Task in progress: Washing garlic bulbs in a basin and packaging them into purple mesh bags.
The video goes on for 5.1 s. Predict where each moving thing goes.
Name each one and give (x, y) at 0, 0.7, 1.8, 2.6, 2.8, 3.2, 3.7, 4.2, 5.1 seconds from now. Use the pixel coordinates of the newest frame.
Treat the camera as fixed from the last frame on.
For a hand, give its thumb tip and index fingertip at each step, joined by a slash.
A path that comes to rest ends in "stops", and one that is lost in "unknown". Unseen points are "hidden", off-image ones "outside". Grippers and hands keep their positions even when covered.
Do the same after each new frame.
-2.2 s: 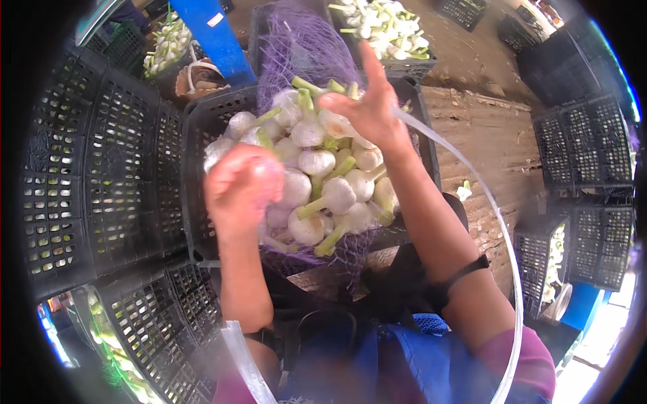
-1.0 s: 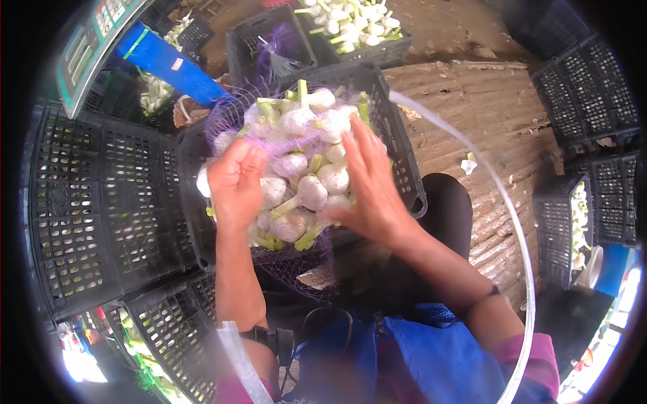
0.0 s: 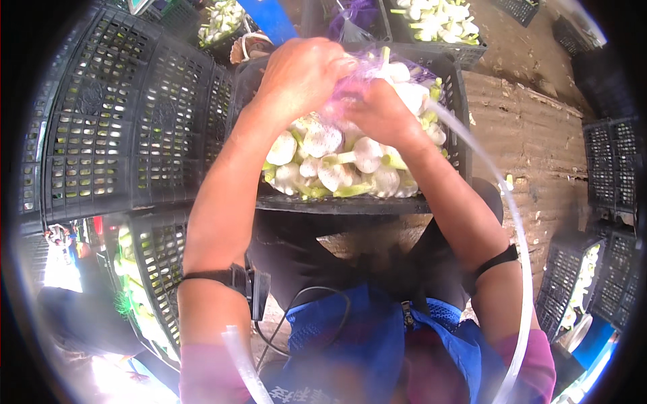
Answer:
purple mesh bag of garlic: (349, 136) (360, 111) (323, 119) (351, 121) (361, 130) (328, 127) (339, 129) (355, 122) (344, 122)
white plastic tie strip: (521, 232) (521, 232) (315, 55) (315, 208) (255, 94) (299, 123) (333, 24) (352, 53) (305, 85)
left hand: (349, 68)/(338, 68) (357, 111)/(357, 84) (364, 101)/(360, 93) (367, 93)/(366, 90) (365, 100)/(360, 98) (370, 104)/(364, 100) (373, 106)/(368, 102) (360, 102)/(357, 101) (367, 129)/(365, 119)
right hand: (329, 100)/(331, 95) (296, 114)/(303, 100) (353, 43)/(366, 48) (301, 167)/(297, 179) (274, 115)/(271, 113) (298, 96)/(312, 90) (327, 40)/(332, 45) (290, 185)/(286, 179) (344, 91)/(341, 88)

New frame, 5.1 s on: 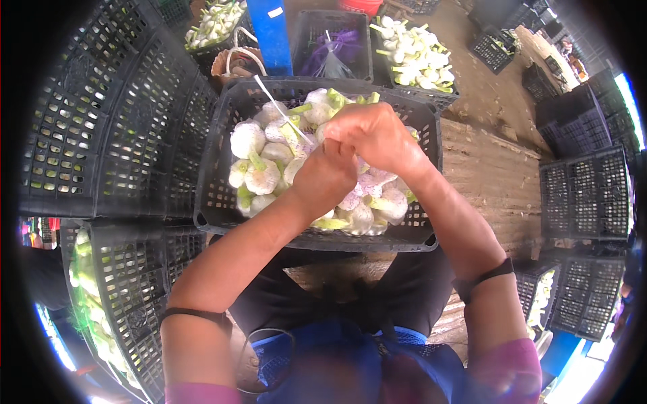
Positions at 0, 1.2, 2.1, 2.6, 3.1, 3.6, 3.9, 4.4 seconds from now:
purple mesh bag of garlic: (321, 162) (334, 160) (326, 167) (326, 167) (326, 167) (336, 161) (330, 163) (514, 356)
black plastic crate: (318, 167) (318, 167) (318, 167) (318, 167) (318, 167) (330, 183) (320, 182) (491, 363)
white plastic tie strip: (288, 119) hidden (286, 155) (342, 130) (318, 149) hidden hidden hidden
left hand: (342, 171)/(342, 160) (320, 168)/(328, 148) (243, 167)/(240, 177) (295, 105)/(301, 116) (237, 93)/(243, 93) (193, 172)/(188, 164) (206, 171)/(197, 164) (139, 380)/(146, 336)
right hand: (332, 133)/(329, 130) (314, 137)/(310, 134) (363, 152)/(364, 138) (369, 98)/(360, 93) (406, 126)/(400, 102) (424, 180)/(423, 181) (418, 178)/(418, 185) (575, 342)/(567, 341)

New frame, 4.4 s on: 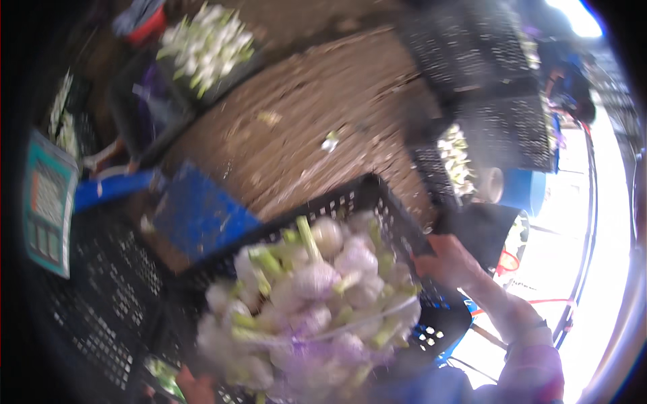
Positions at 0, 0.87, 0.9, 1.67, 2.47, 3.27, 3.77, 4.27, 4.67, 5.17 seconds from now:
purple mesh bag of garlic: (308, 308) (576, 89) (576, 86) (553, 29) (554, 30) (545, 29) (554, 31) (560, 31) (555, 29) (554, 30)
black plastic crate: (318, 303) (576, 91) (576, 87) (551, 31) (552, 30) (546, 32) stops
left hand: (212, 373)/(204, 359) (514, 0)/outside outside outside stops
right hand: (419, 264)/(417, 259) (572, 154)/(566, 153) (574, 150)/(569, 150) (568, 72)/(566, 75) (567, 70)/(564, 70) (569, 64)/(567, 63) (564, 59)/(563, 49) (574, 70)/(571, 63) (576, 72)/(569, 62) (568, 69)/(566, 59)

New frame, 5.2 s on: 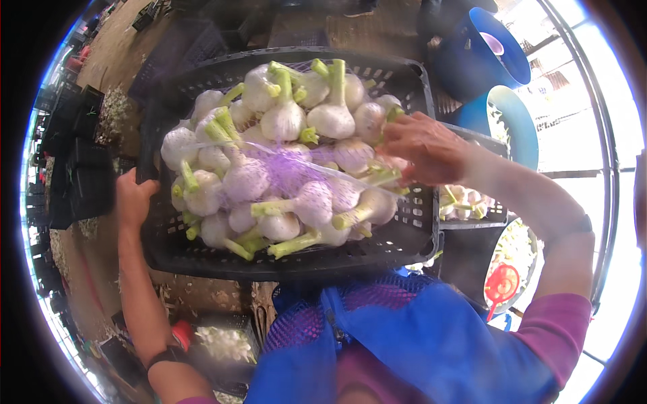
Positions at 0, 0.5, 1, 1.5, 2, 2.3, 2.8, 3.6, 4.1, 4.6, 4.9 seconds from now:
purple mesh bag of garlic: (283, 162) (284, 164) (270, 176) (273, 176) (282, 177) (260, 176) (284, 186) hidden hidden hidden hidden
black plastic crate: (291, 170) (289, 163) (266, 182) (274, 195) (276, 196) (263, 199) (295, 216) hidden hidden hidden hidden
left hand: (153, 184)/(154, 178) (160, 175)/(154, 169) (159, 204)/(157, 192) (172, 216)/(161, 187) (166, 206)/(160, 175) (162, 209)/(151, 180) (150, 203)/(147, 181) (357, 305)/(349, 301) (394, 262)/(396, 251) (379, 274)/(378, 262) (387, 301)/(385, 290)
right hand: (403, 176)/(380, 155) (381, 191)/(379, 141) (424, 191)/(428, 174) (433, 190)/(432, 177) (435, 199)/(433, 186) (426, 196)/(425, 183) (429, 193)/(429, 178) (435, 277)/(435, 277) (437, 254)/(437, 249) (460, 273)/(461, 268) (497, 283)/(499, 278)

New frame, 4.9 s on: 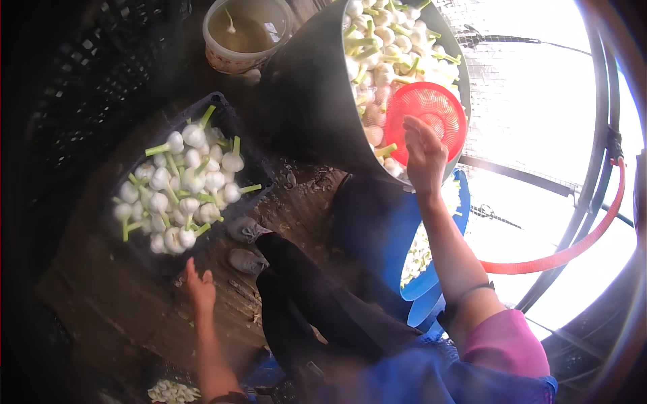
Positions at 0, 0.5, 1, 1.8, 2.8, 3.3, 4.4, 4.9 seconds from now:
handful of garlic bulbs: hidden hidden (331, 126) (407, 121) (222, 174) stops
left hand: (208, 273)/(191, 258) (393, 91)/(397, 49) (349, 92)/(326, 68) (434, 88)/(412, 85) (191, 256)/(181, 249) (185, 234)/(184, 235) (165, 246)/(163, 246) (171, 275)/(169, 280)
right hand: (410, 135)/(409, 119) (377, 74)/(383, 75) (364, 98)/(357, 96) (450, 102)/(422, 89) (231, 135)/(228, 123) (286, 133)/(285, 130) (271, 135)/(272, 131) (279, 132)/(283, 126)

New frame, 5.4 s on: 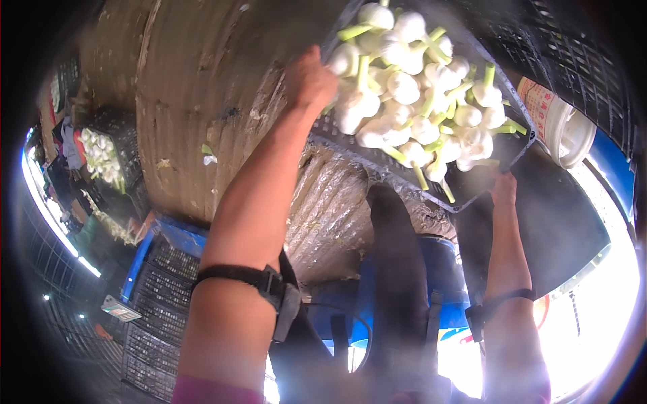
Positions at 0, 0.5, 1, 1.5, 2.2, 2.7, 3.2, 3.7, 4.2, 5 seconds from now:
dark crate of loose garlic: (420, 101) (292, 207) (173, 258) (173, 261) (167, 263) (167, 263) (167, 263) (167, 263) hidden hidden
garlic bulb with green stem: hidden hidden hidden hidden (185, 304) (152, 402) outside outside (560, 329) hidden
left hand: (322, 67)/(317, 54) (238, 213)/(236, 206) (191, 277)/(189, 274) (193, 280)/(196, 279) (185, 310)/(188, 298) outside/(149, 398) outside outside (423, 364)/(427, 355) (554, 231)/(552, 222)
right hand: (492, 164)/(492, 163) (454, 231)/(456, 221) (162, 237)/(166, 231) (155, 231)/(156, 223) (170, 302)/(176, 289) outside/(140, 393) outside outside (560, 338)/(562, 325) (529, 249)/(533, 238)

